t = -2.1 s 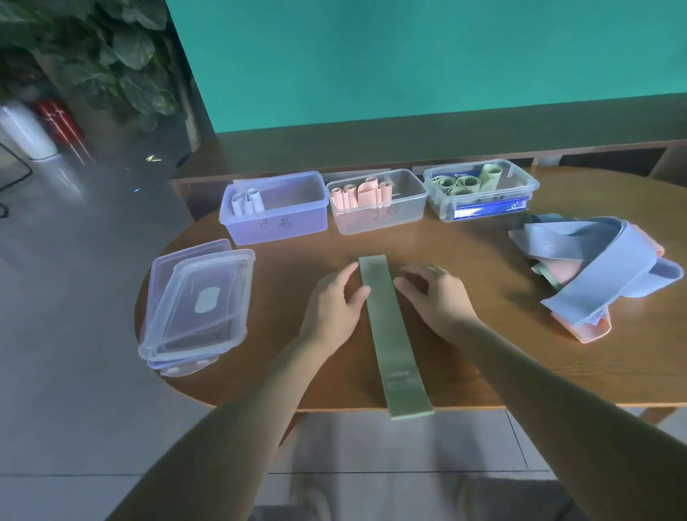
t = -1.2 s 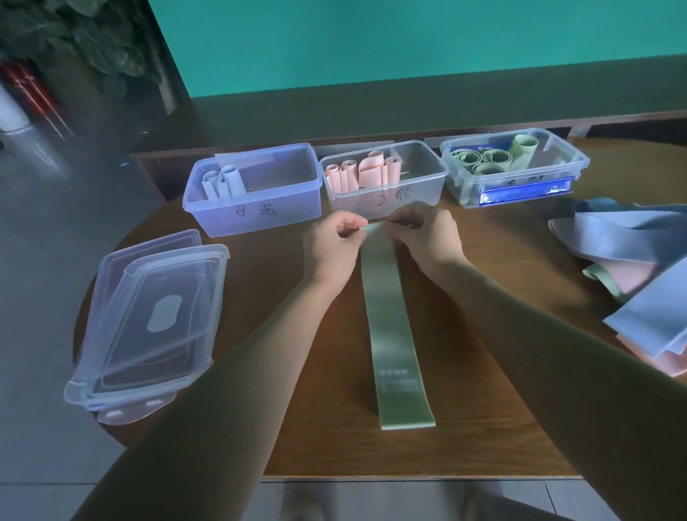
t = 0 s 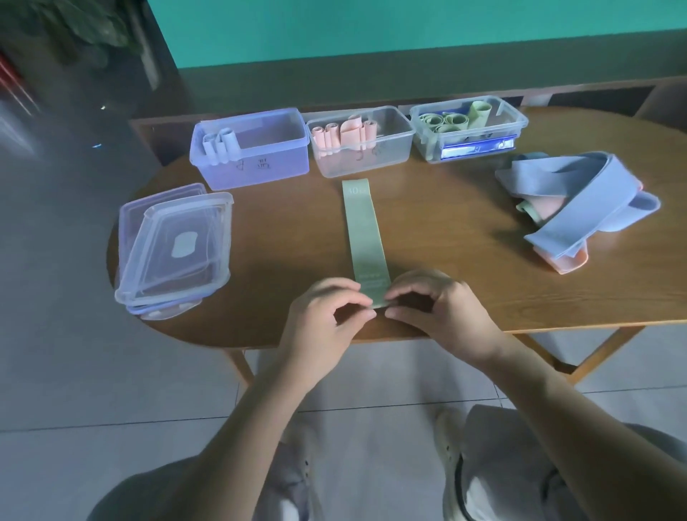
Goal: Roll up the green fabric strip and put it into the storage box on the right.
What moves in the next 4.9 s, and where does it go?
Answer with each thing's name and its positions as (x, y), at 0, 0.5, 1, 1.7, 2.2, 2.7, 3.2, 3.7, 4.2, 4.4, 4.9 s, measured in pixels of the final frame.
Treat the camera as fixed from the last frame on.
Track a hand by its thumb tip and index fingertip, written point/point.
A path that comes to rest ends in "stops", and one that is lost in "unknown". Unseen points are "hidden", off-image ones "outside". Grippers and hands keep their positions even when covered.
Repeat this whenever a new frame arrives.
left hand: (369, 311)/(366, 302) (363, 309)/(360, 309) (367, 303)/(365, 298) (372, 305)/(369, 302) (366, 296)/(361, 296) (371, 300)/(368, 295) (366, 288)/(364, 286) (365, 288)/(362, 284) (362, 281)/(361, 279) (361, 276)/(361, 274) (362, 276)/(362, 268)
right hand: (389, 312)/(388, 300) (391, 310)/(394, 306) (389, 304)/(394, 297) (381, 305)/(382, 301) (382, 296)/(391, 294) (380, 291)/(377, 291) (379, 290)/(380, 290) (380, 279)/(390, 275) (380, 289)/(383, 278) (382, 281)/(383, 276) (380, 269)/(378, 267)

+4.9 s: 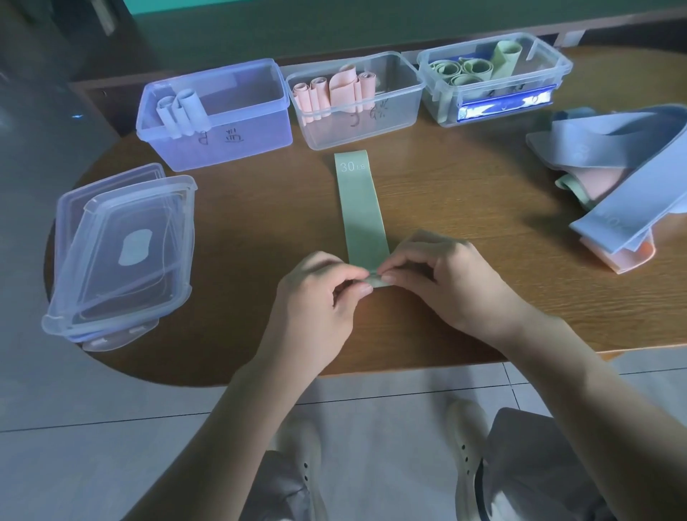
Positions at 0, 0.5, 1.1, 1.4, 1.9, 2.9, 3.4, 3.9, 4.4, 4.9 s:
green fabric strip: (363, 218) (362, 215) (361, 209) (360, 206) (359, 204) (362, 201) (370, 234) (372, 227) (372, 221) (371, 215)
left hand: (360, 283)/(360, 274) (357, 271)/(358, 269) (356, 260)/(353, 257) (356, 261)/(353, 251) (353, 252)/(351, 246) (355, 249)/(352, 235) (355, 281)/(356, 268) (368, 274)/(361, 254) (361, 257)/(358, 246) (358, 248)/(354, 232)
right hand: (385, 275)/(381, 271) (381, 275)/(380, 262) (379, 259)/(376, 251) (379, 253)/(378, 250) (377, 250)/(376, 241) (380, 245)/(374, 229) (391, 281)/(388, 270) (391, 253)/(388, 251) (389, 260)/(389, 245) (386, 246)/(386, 236)

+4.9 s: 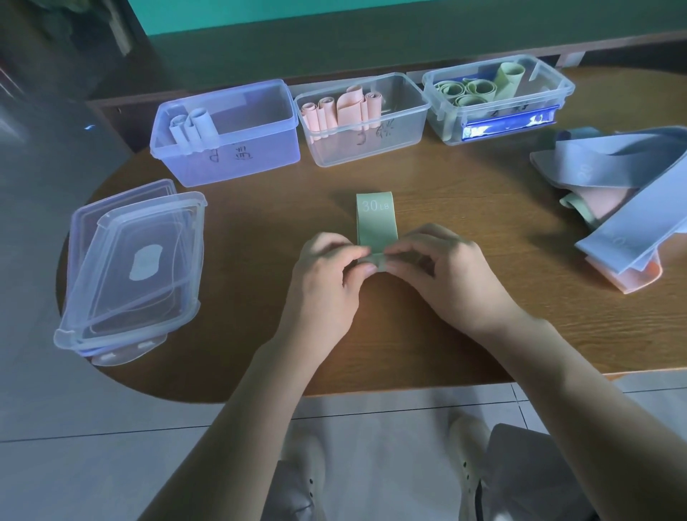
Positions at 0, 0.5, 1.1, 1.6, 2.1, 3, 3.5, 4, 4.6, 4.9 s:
green fabric strip: (377, 232) (377, 229) (374, 226) (377, 262) (375, 252) (372, 244) (371, 237) (373, 226) (367, 217) (370, 219)
left hand: (364, 264)/(360, 249) (372, 263)/(364, 240) (372, 251)/(364, 229) (373, 289)/(366, 274) (374, 272)/(363, 259) (367, 254)/(360, 237) (372, 248)/(362, 232) (362, 236)/(356, 217) (361, 231)/(357, 198) (363, 224)/(352, 195)
right hand: (392, 263)/(392, 253) (395, 249)/(396, 240) (393, 251)/(391, 231) (398, 292)/(393, 268) (396, 260)/(395, 249) (394, 246)/(391, 234) (388, 236)/(388, 217) (385, 226)/(380, 209) (387, 203)/(379, 203) (377, 220)/(373, 199)

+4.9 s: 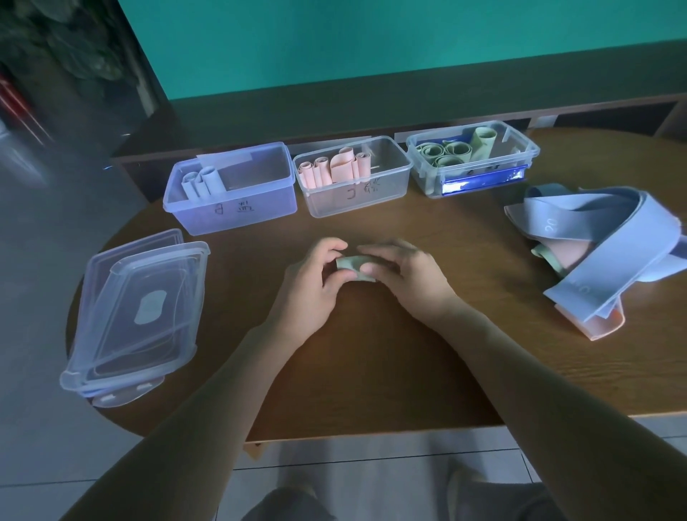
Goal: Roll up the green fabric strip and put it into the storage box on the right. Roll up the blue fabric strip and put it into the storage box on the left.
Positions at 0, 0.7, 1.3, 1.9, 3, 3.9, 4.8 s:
green fabric strip: (356, 267) (438, 281) (556, 192) (510, 141) hidden hidden hidden
left hand: (350, 273)/(339, 246) (436, 276)/(424, 247) (568, 166)/(543, 132) (490, 126)/(474, 122) (449, 142)/(444, 133) (487, 165)/(485, 156) (579, 145)/(576, 150)
right hand: (362, 269)/(359, 250) (447, 294)/(441, 274) (596, 169)/(566, 135) (520, 132)/(520, 118) (465, 172)/(466, 157) (532, 145)/(536, 149) (649, 153)/(638, 153)

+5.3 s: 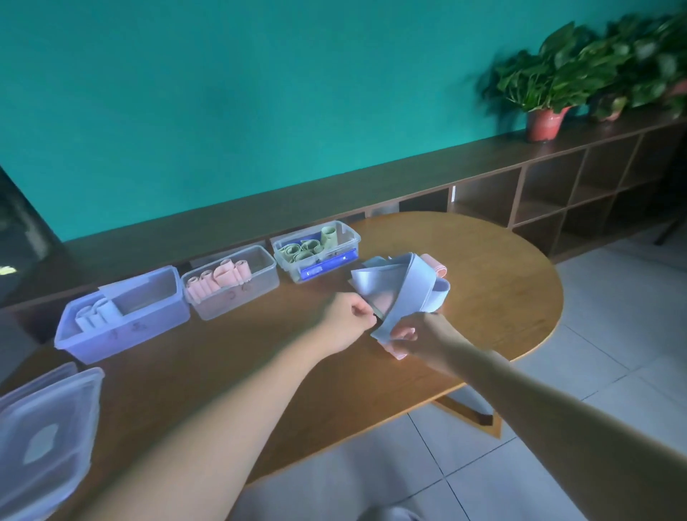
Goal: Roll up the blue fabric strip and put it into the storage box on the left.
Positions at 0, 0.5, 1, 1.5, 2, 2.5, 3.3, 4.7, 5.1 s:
blue fabric strip: (409, 295) (414, 271) (316, 242) (239, 378) (218, 318) (220, 290) (239, 387) stops
left hand: (372, 317)/(371, 314) (343, 303)/(344, 298) (301, 177)/(285, 155) (154, 182)/(151, 176) (203, 241)/(200, 236) (216, 285)/(218, 280) (251, 377)/(248, 365) (258, 398)/(252, 370) (277, 438)/(273, 433)
right hand: (392, 347)/(394, 347) (390, 295)/(394, 304) (358, 122)/(359, 142) (184, 175)/(207, 201) (228, 224)/(232, 234) (235, 253)/(242, 269) (287, 360)/(301, 336) (277, 393)/(286, 372) (289, 433)/(288, 429)

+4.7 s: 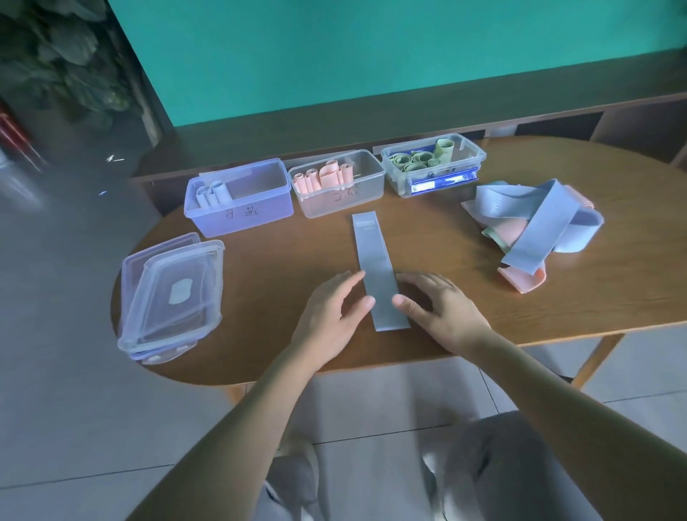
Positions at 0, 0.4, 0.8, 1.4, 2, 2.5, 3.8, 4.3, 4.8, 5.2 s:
blue fabric strip: (378, 269) (377, 276) (373, 270) (371, 264) (370, 264) (372, 262) (373, 256) (372, 249) stops
left hand: (370, 296)/(363, 270) (387, 336)/(382, 331) (383, 327)/(379, 326) (379, 323)/(385, 325) (387, 320)/(380, 320) (372, 317)/(382, 319) (380, 311)/(376, 312) (378, 302)/(377, 305) (380, 303)/(378, 302) (377, 299)/(376, 299)
right hand: (396, 294)/(396, 279) (398, 335)/(397, 331) (399, 332)/(403, 330) (395, 323)/(393, 329) (398, 325)/(404, 322) (398, 317)/(401, 313) (395, 308)/(393, 305) (392, 305)/(389, 304) (393, 300)/(392, 301) (395, 298)/(391, 295)

